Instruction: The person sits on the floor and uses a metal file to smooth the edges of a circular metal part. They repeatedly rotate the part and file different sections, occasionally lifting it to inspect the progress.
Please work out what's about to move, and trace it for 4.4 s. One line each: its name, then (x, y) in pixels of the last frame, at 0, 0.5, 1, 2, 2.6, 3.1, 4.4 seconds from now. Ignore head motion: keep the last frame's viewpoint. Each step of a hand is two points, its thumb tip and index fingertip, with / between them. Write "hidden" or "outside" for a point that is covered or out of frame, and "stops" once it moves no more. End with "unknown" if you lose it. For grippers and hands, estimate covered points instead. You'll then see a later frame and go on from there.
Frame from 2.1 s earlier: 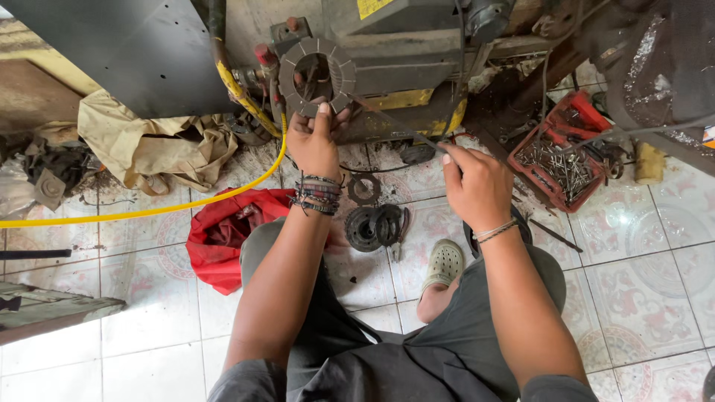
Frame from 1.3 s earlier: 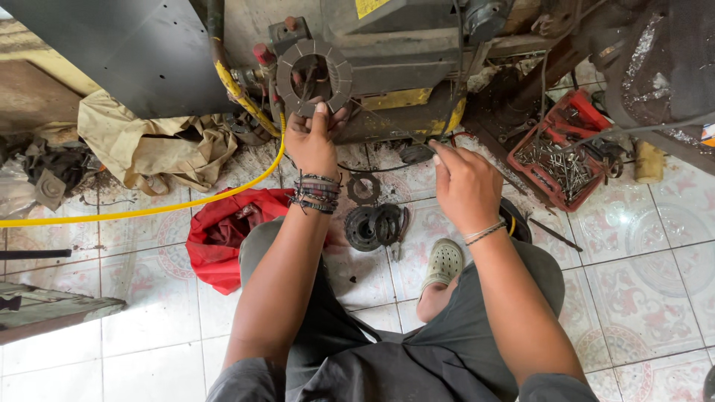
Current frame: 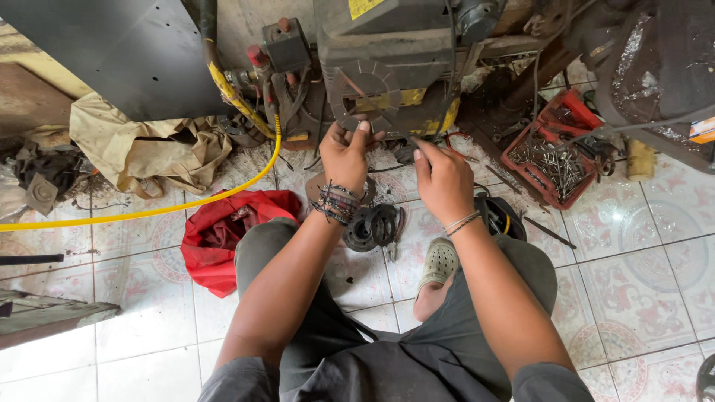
grooved metal ring plate: (364, 95) (322, 80) (321, 73) (324, 75) (337, 82) (347, 86) (378, 93)
thin metal file blade with orange mark: (400, 130) (394, 130) (403, 130) (392, 126) (391, 131) (393, 130) (398, 109)
left hand: (363, 124)/(366, 119) (327, 109)/(326, 103) (323, 105)/(328, 97) (334, 104)/(332, 97) (341, 110)/(342, 104) (349, 115)/(350, 107) (376, 124)/(380, 115)
right hand: (421, 151)/(412, 140) (422, 159)/(411, 149) (428, 158)/(419, 153) (417, 156)/(409, 141) (411, 160)/(404, 144) (410, 157)/(403, 141) (421, 144)/(416, 175)

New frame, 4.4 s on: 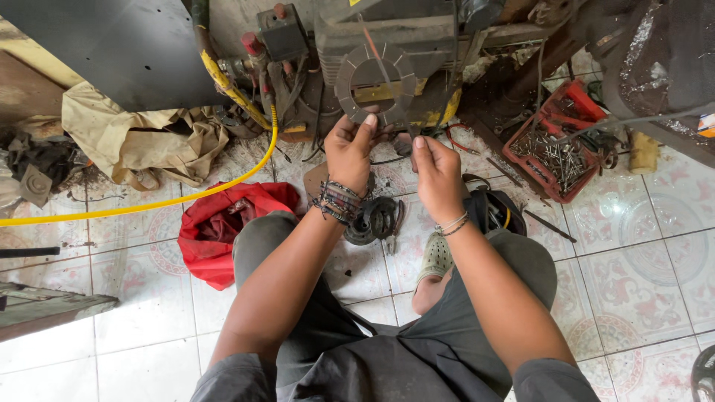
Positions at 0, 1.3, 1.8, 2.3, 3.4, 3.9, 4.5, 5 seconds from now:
grooved metal ring plate: (375, 84) (310, 60) (330, 67) (368, 80) (406, 114) (421, 108) (414, 109) (387, 92)
thin metal file blade with orange mark: (397, 100) (383, 138) (383, 134) (447, 98) (464, 99) (490, 98) (473, 101) (412, 97)
left hand: (374, 116)/(377, 106) (315, 95)/(317, 88) (336, 98)/(336, 91) (364, 115)/(369, 106) (408, 131)/(389, 126) (410, 145)/(416, 143) (412, 143)/(416, 138) (385, 124)/(390, 119)
right hand: (420, 136)/(414, 168) (412, 157)/(399, 161) (408, 152)/(395, 157) (449, 128)/(424, 126) (434, 132)/(432, 145) (450, 126)/(440, 136) (441, 131)/(436, 143) (424, 147)/(422, 122)

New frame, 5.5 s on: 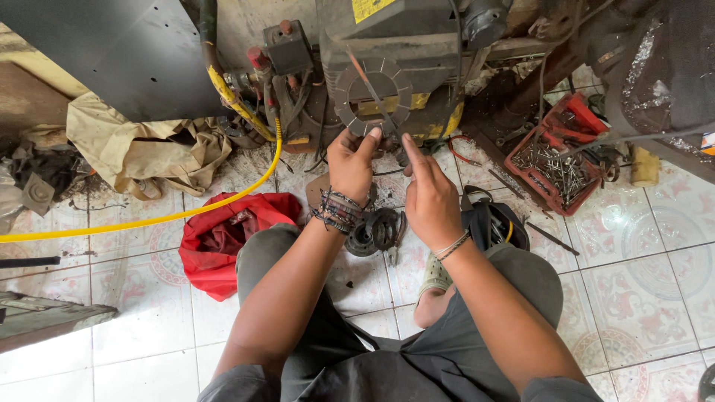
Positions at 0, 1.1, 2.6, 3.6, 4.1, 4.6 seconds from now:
grooved metal ring plate: (373, 97) (332, 77) (338, 76) stops
thin metal file blade with orange mark: (393, 128) (381, 137) stops
left hand: (375, 132)/(379, 127) (345, 110)/(347, 110) stops
right hand: (422, 175)/(407, 134) (417, 183)/(390, 147) stops

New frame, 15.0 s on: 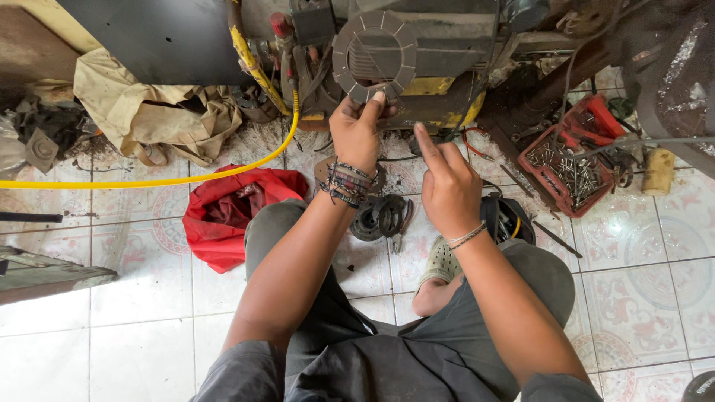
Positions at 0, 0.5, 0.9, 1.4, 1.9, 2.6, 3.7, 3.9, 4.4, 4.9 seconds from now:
grooved metal ring plate: (374, 57) (381, 60) (372, 57) (366, 55) (390, 71) (395, 73) (373, 58) (389, 71) (380, 63) (379, 62)
left hand: (381, 94)/(383, 93) (386, 100)/(389, 100) (380, 96)/(384, 97) (376, 93)/(380, 92) (392, 108)/(398, 108) (397, 110)/(400, 108) (381, 95)/(385, 95) (393, 107)/(396, 107) (385, 102)/(390, 100) (385, 101)/(388, 100)

